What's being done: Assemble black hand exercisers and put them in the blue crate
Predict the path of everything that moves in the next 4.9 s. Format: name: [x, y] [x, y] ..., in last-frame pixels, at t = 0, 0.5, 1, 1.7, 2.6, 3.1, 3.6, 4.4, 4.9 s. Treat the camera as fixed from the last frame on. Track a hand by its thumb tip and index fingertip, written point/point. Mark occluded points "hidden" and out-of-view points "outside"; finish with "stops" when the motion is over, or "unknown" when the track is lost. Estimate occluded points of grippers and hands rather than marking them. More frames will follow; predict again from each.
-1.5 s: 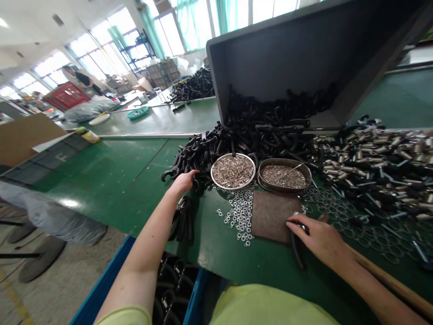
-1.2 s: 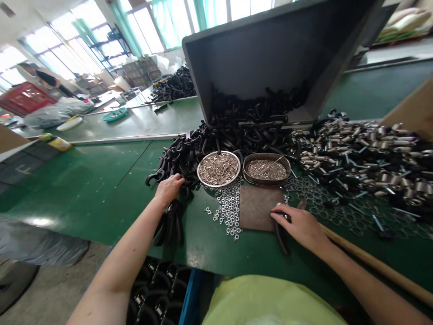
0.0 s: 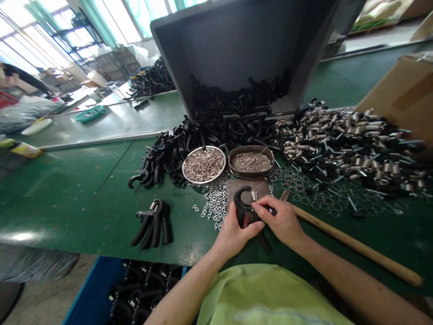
black exerciser handle with spring and knob: [261, 231] [252, 226] [254, 236] [248, 226] [248, 226] [248, 226] [249, 226] [248, 227] [246, 220]
black hooked exerciser handle: [239, 204] [233, 209] [234, 218] [231, 220] [231, 218] [235, 204] [238, 201] [234, 210] [235, 202]
wooden-handled hammer: [342, 237] [342, 237] [342, 237] hidden hidden hidden [345, 229] [298, 242] [331, 240]
left hand: [263, 223]/[248, 205] [255, 226]/[239, 194] [256, 236]/[239, 200] [205, 175]/[204, 173] [229, 205]/[229, 203] [238, 207]/[237, 210] [245, 210]/[241, 212] [235, 217]/[232, 214] [237, 215]/[239, 205]
right hand: [254, 202]/[252, 207] [251, 205]/[249, 212] [244, 212]/[248, 217] [219, 172]/[219, 175] [244, 189]/[241, 188] [244, 197]/[241, 195] [304, 212]/[307, 210] [281, 226]/[271, 219] [299, 222]/[295, 208]

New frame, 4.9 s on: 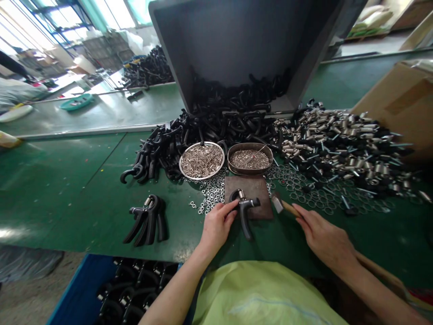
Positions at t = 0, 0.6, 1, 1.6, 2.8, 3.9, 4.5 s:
black exerciser handle with spring and knob: [244, 218] [238, 202] [237, 212] [237, 212] [240, 202] stops
black hooked exerciser handle: [233, 200] [255, 209] [255, 213] stops
wooden-handled hammer: [328, 237] [324, 228] stops
left hand: [236, 212]/[238, 202] [255, 221]/[250, 204] [240, 164]/[239, 164] [242, 158]/[242, 160] [247, 204]/[248, 203] stops
right hand: [297, 220]/[292, 206] [257, 166]/[257, 166] [254, 160]/[253, 162] [257, 172]/[256, 169] [246, 186]/[250, 187] [247, 189]/[250, 189] [281, 200]/[277, 193]

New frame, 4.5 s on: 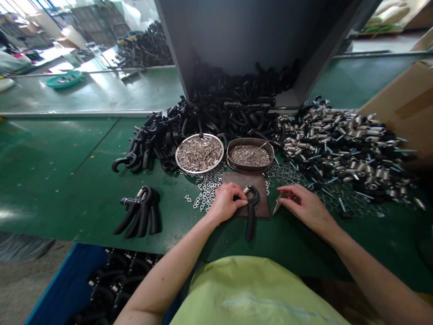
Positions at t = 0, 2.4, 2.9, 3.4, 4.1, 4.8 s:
black exerciser handle with spring and knob: [237, 200] [119, 210] [128, 206] [129, 204] [126, 210] [126, 210]
black hooked exerciser handle: [251, 212] [136, 210] [142, 208] stops
wooden-handled hammer: [318, 227] hidden [350, 247] [346, 244] stops
black exerciser handle: hidden hidden hidden [287, 137] [256, 202] [184, 205]
left hand: [247, 202]/[246, 201] [128, 210]/[123, 209] [135, 212]/[132, 215] [143, 203]/[133, 195] [246, 200]/[252, 194] [190, 203]/[190, 201]

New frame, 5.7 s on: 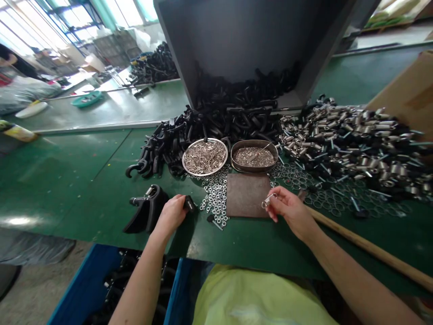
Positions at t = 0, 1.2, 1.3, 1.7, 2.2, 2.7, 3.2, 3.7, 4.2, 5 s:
black exerciser handle: [190, 205] [221, 213] [228, 215] [245, 224] [254, 222] [243, 215] [252, 217] [245, 220] [244, 215] [240, 202]
silver coil spring: [268, 201] [250, 204] [250, 203] [255, 204] [261, 208] [252, 196] [251, 196] [250, 195] [234, 188] [234, 186]
adjusting screw with black knob: hidden hidden hidden hidden hidden hidden hidden [290, 156] [257, 196] [251, 201]
left hand: [187, 206]/[188, 208] [242, 211]/[237, 206] [245, 210]/[240, 207] [262, 214]/[253, 213] [273, 235]/[264, 226] [252, 202]/[255, 211] [259, 202]/[259, 214] [241, 195]/[253, 207] [238, 193]/[243, 200] [239, 193]/[238, 199]
right hand: [268, 197]/[271, 199] [249, 205]/[248, 201] [249, 204]/[249, 198] [254, 206]/[248, 199] [259, 209]/[257, 203] [275, 185]/[274, 188] [258, 204]/[256, 205] [290, 160]/[291, 156] [263, 198]/[257, 192] [252, 199]/[247, 197]

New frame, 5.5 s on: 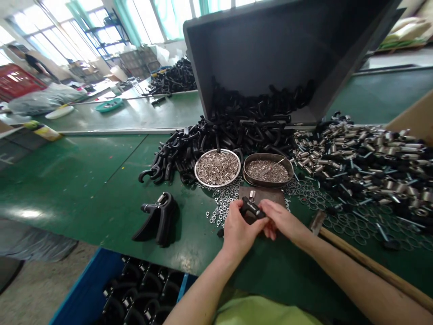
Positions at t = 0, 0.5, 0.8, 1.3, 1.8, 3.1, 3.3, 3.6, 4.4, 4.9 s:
wooden-handled hammer: [371, 266] [371, 266] [371, 266] [371, 266] [371, 266] [371, 266] [371, 266] [371, 266] [393, 282] [348, 250]
black exerciser handle: [250, 212] [261, 221] [259, 221] [261, 221] [260, 221] [251, 217] [254, 220] [258, 221] [263, 220] [261, 220]
silver coil spring: [252, 195] [264, 208] [265, 207] [269, 209] [273, 212] [252, 195] [255, 195] [259, 195] [273, 209] [273, 210]
adjusting screw with black knob: [260, 214] [266, 228] [266, 228] [266, 228] [265, 229] [242, 200] [245, 202] [249, 202] [267, 227] [267, 228]
thin metal rod: [278, 163] [278, 163] [278, 163] [278, 163] [278, 163] [276, 168] [267, 200] [265, 204] [278, 164] [278, 164]
left hand: [266, 221]/[246, 204] [270, 234]/[260, 212] [270, 234]/[259, 213] [269, 235]/[260, 215] [267, 234]/[260, 213] [239, 196]/[250, 206] [241, 197]/[254, 206] [246, 198]/[258, 206] [269, 233]/[261, 211] [269, 233]/[260, 212]
right hand: [258, 202]/[259, 211] [225, 166]/[225, 170] [238, 171]/[239, 175] [261, 207]/[262, 211] [270, 214]/[272, 210] [278, 174]/[275, 173] [271, 198]/[270, 198] [268, 203]/[267, 208] [312, 229]/[315, 224] [311, 223]/[299, 213]

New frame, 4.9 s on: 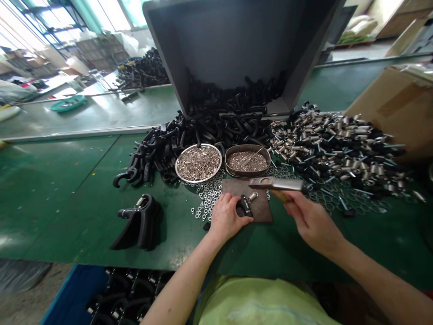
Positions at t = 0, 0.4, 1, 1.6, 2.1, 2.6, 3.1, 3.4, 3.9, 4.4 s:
wooden-handled hammer: [311, 221] [304, 223] [341, 238] [341, 238] [341, 238] [341, 238] [341, 238] [341, 238] [341, 238] hidden
black exerciser handle: [244, 208] [244, 207] [256, 207] [264, 223] [263, 219] [256, 236] [250, 233] [242, 226] [249, 237] [249, 220]
silver coil spring: [253, 197] [253, 196] [264, 192] [265, 191] [259, 192] [249, 195] [244, 196] [239, 202] [246, 207] [243, 196]
adjusting screw with black knob: [249, 214] [249, 214] [269, 214] [269, 207] [268, 202] [271, 214] [265, 212] [258, 216] [259, 211] [260, 208]
black hooked exerciser handle: hidden hidden hidden hidden [145, 154] [231, 208] [229, 208] [224, 208] [230, 218] [230, 215]
left hand: [251, 219]/[242, 201] [251, 219]/[241, 201] [268, 220]/[251, 200] [155, 169]/[164, 166] [155, 164]/[157, 154] [258, 220]/[243, 208] [254, 218]/[241, 201] [249, 225]/[230, 186] [252, 233]/[235, 198] [229, 192]/[226, 180]
right hand: [284, 203]/[274, 196] [277, 203]/[269, 200] [275, 215]/[270, 196] [257, 202]/[258, 204] [255, 201]/[255, 200] [251, 205]/[250, 211] [250, 212]/[246, 211] [249, 201]/[243, 211] [238, 211]/[242, 216] [240, 193]/[247, 196]

